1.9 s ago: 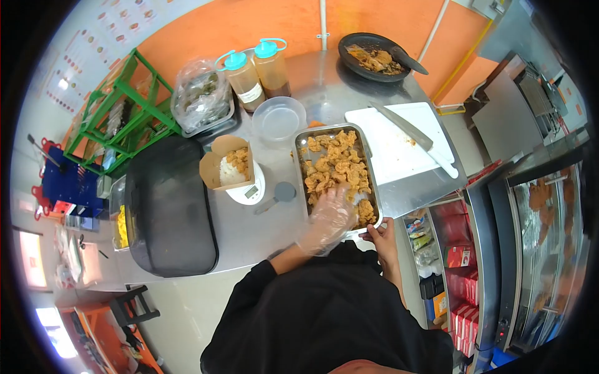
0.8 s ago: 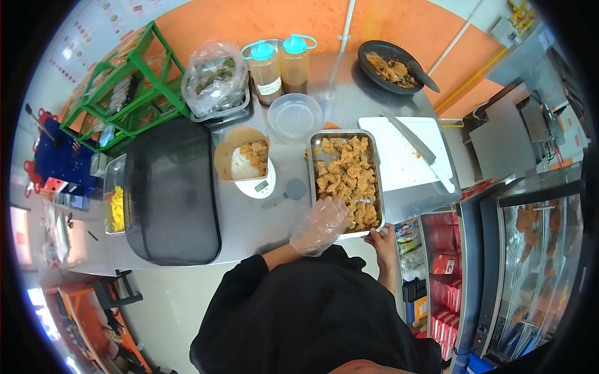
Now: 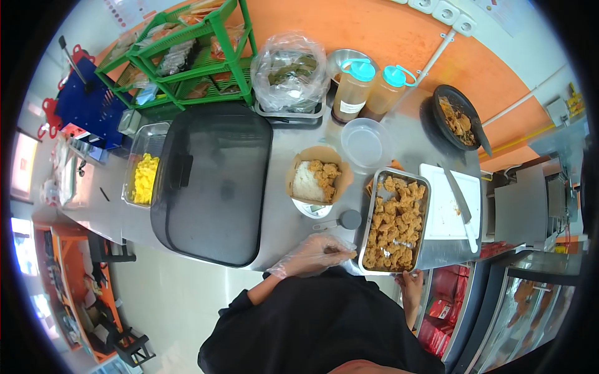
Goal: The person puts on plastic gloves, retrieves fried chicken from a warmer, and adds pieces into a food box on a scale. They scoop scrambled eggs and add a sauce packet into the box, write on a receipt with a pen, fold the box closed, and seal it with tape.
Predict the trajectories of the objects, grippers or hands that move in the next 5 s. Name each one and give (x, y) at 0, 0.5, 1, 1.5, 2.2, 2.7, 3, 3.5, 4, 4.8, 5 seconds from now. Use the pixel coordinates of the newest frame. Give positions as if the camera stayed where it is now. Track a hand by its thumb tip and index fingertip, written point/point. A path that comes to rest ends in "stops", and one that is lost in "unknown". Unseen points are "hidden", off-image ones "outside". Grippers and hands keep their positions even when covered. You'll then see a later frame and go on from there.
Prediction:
metal tray of fried chicken: (396, 223) (396, 222) (396, 222) (395, 222) (394, 224) (396, 225) (396, 237) (442, 299) outside outside hidden
small piece of fried chicken: (349, 254) (333, 166) hidden hidden hidden hidden hidden hidden hidden hidden hidden
sliding glass warmer door: hidden hidden hidden hidden hidden hidden hidden (521, 285) (521, 285) (515, 315) (507, 334)
left hand: (344, 259)/(345, 254) (327, 175)/(335, 162) (313, 184)/(310, 178) (325, 182)/(325, 172) (277, 196)/(277, 188) (320, 186)/(330, 181) (331, 210)/(340, 204) (370, 236)/(373, 231) (429, 319)/(431, 315) (479, 360)/(500, 349) (472, 367)/(496, 357)
right hand: (404, 270)/(411, 268) (404, 270)/(411, 267) (404, 269)/(411, 266) (403, 270)/(411, 266) (391, 269)/(404, 264) (391, 268)/(406, 267) (388, 278)/(408, 274) (403, 337)/(421, 336) outside outside outside

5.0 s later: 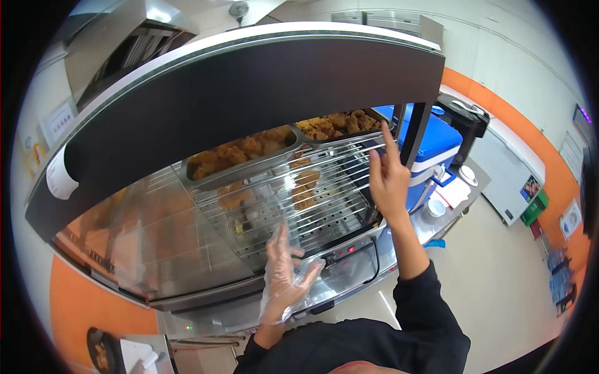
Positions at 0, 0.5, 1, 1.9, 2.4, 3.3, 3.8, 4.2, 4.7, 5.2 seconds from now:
sliding glass warmer door: (239, 224) (322, 180) hidden hidden hidden (375, 209) (375, 209) (375, 209) hidden hidden
left hand: (320, 265)/(283, 222) (332, 315)/(309, 291) outside unknown
right hand: (374, 154)/(383, 127) (381, 189)/(383, 179) (311, 188)/(317, 176) outside unknown

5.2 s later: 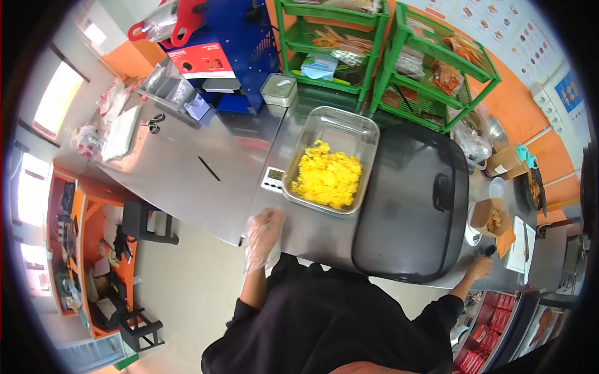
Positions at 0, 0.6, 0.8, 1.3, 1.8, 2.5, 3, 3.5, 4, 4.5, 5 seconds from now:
gray measuring scoop: (489, 251) (406, 230) (385, 232) (379, 237) (331, 219) (343, 186) (350, 183) (347, 177) (333, 183) (341, 184) (457, 217)
clear container of scrambled eggs: (330, 161) (330, 161) (332, 160) (326, 161) (337, 157) (333, 144) (329, 141) (339, 148) (335, 148) (336, 148) (339, 151)
scoopful of scrambled egg: hidden hidden hidden hidden hidden hidden hidden hidden (330, 189) (339, 181) (456, 212)
left hand: (277, 212)/(273, 214) (290, 197)/(282, 186) (291, 197)/(289, 194) (305, 189)/(306, 186) (346, 180)/(346, 172) (359, 160)/(356, 159) (350, 171)/(348, 169) (334, 204)/(327, 187) (329, 197)/(316, 180) (325, 195)/(321, 186) (325, 197)/(318, 185)
right hand: (483, 256)/(485, 261) (386, 226)/(391, 228) (366, 225)/(370, 230) (366, 237)/(370, 237) (333, 239)/(334, 234) (346, 217)/(349, 199) (343, 202)/(351, 182) (349, 200)/(351, 196) (346, 196)/(339, 193) (360, 188)/(356, 187) (469, 239)/(464, 233)

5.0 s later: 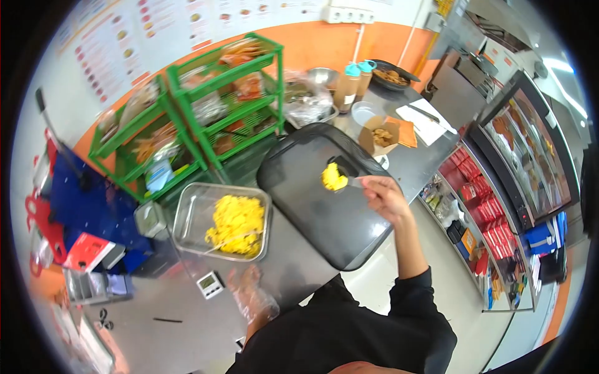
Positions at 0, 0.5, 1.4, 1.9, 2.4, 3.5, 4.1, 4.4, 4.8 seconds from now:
gray measuring scoop: (337, 179) (390, 122) (393, 114) (384, 121) (393, 113) (386, 125) (413, 112) (368, 159) (280, 232)
scoopful of scrambled egg: (333, 177) (382, 131) (379, 127) (379, 133) (382, 129) (377, 140) stops
left hand: (243, 266)/(231, 263) (290, 207)/(274, 208) (278, 223)/(258, 230) (280, 231)/(263, 237) (282, 237)/(263, 245) (281, 234)/(263, 239) (265, 255)/(247, 262) (240, 267)/(224, 272) (218, 304)/(212, 300)
right hand: (363, 180)/(355, 180) (396, 138)/(392, 134) (400, 133)/(397, 127) (391, 136)/(388, 132) (399, 128)/(396, 126) (393, 136)/(390, 137) (424, 129)/(417, 128) (389, 173)/(374, 170) (308, 243)/(295, 236)

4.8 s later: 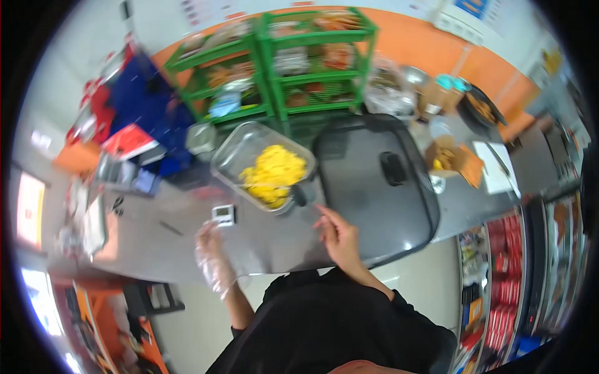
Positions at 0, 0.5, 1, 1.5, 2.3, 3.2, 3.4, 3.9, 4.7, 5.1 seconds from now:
black mesh food cover: (376, 189) (376, 189) (376, 189) (376, 189) (376, 189) (376, 189) (376, 190) (365, 180) (292, 186) (295, 182)
gray measuring scoop: (302, 194) (273, 193) (277, 190) (455, 151) (279, 185) (252, 193) stops
clear container of scrambled eggs: (263, 167) (263, 167) (261, 165) (263, 166) (263, 166) (261, 162) (263, 160) (264, 164) (280, 170) (280, 170)
left hand: (214, 229)/(212, 225) (258, 232)/(259, 218) (262, 223)/(261, 210) (246, 215)/(249, 207) (221, 192)/(215, 186) (260, 207)/(251, 197) (247, 203)/(243, 193) (243, 204)/(243, 193) (205, 236)/(213, 231) (188, 252)/(189, 242)
right hand: (323, 218)/(316, 206) (291, 203)/(282, 195) (300, 187)/(295, 186) (459, 171)/(460, 160) (308, 196)/(301, 193) (290, 201)/(288, 175) (387, 171)/(403, 160) (401, 150)/(400, 159) (287, 153)/(291, 159) (399, 95)/(397, 92)

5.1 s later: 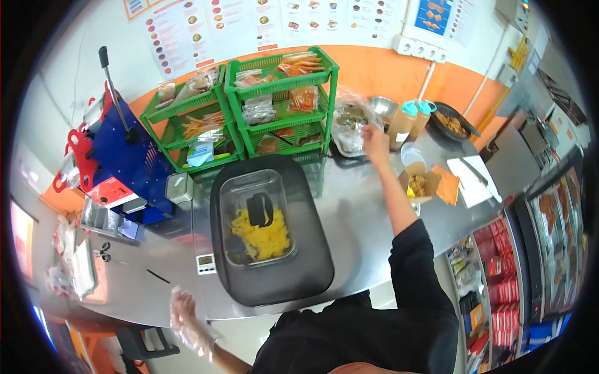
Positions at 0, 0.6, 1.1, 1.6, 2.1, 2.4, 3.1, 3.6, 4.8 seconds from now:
brown paper food box: (418, 183) (418, 183) (418, 183) (418, 183) (418, 183) (418, 183) (418, 183) (418, 183) (404, 202)
small green sauce packet: hidden (403, 136) (442, 191) (440, 210) (408, 175) (408, 174) (406, 178) hidden hidden
left hand: (176, 301)/(175, 292) (388, 201)/(374, 194) (439, 190)/(433, 184) (434, 204)/(431, 200) (411, 190)/(401, 179) (411, 190)/(403, 180) (413, 190)/(404, 180) (355, 189)/(361, 185) (391, 168)/(393, 171)
right hand: (363, 132)/(362, 129) (408, 127)/(408, 125) (448, 186)/(444, 180) (447, 206)/(445, 199) (415, 175)/(412, 172) (417, 174)/(414, 172) (416, 181)/(410, 180) (406, 188)/(404, 186) (409, 198)/(393, 196)

